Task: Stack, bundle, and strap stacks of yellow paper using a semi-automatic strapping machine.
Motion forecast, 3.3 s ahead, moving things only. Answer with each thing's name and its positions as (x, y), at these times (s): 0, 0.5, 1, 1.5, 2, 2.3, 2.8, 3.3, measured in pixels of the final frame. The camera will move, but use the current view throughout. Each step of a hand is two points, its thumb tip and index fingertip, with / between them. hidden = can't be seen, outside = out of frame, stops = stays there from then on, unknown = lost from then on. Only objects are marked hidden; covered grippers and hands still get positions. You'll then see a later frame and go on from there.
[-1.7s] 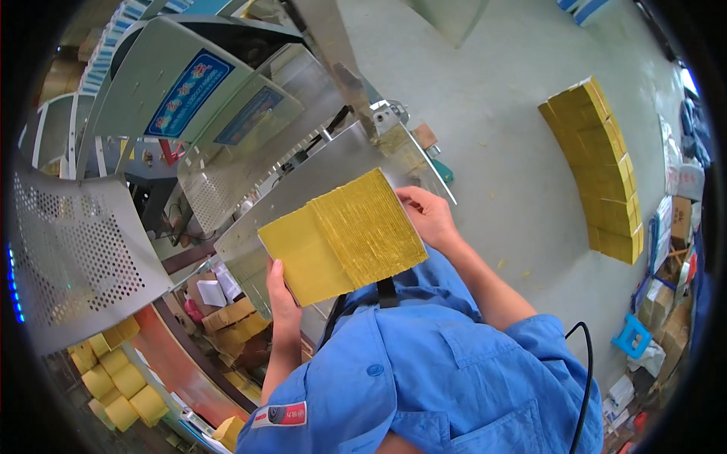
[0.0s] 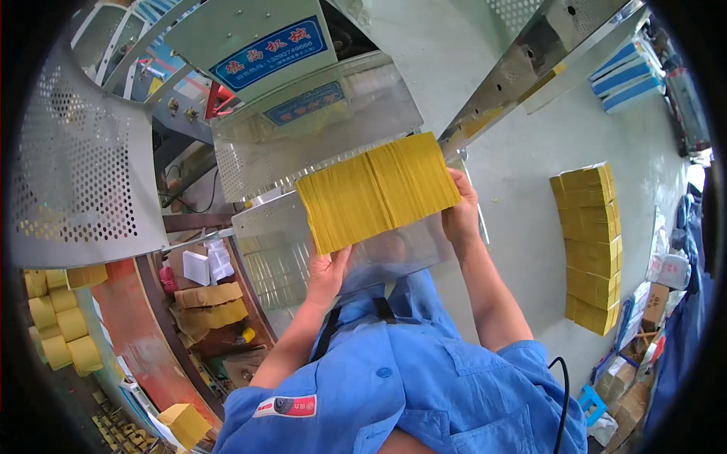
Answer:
stack of yellow paper: (378, 191) (389, 177) (377, 183) (377, 180) (387, 178) (383, 175) (379, 186) (379, 180)
left hand: (350, 252)/(340, 230) (363, 234)/(343, 208) (363, 234)/(344, 214) (360, 227)/(350, 216) (361, 229)/(350, 219) (356, 228)/(344, 213) (344, 202)/(342, 199) (344, 196)/(341, 191)
right hand: (439, 185)/(436, 173) (474, 186)/(475, 172) (383, 212)/(387, 145) (368, 196)/(369, 133) (485, 200)/(485, 172) (434, 202)/(438, 171) (432, 168)/(442, 174) (435, 170)/(433, 159)

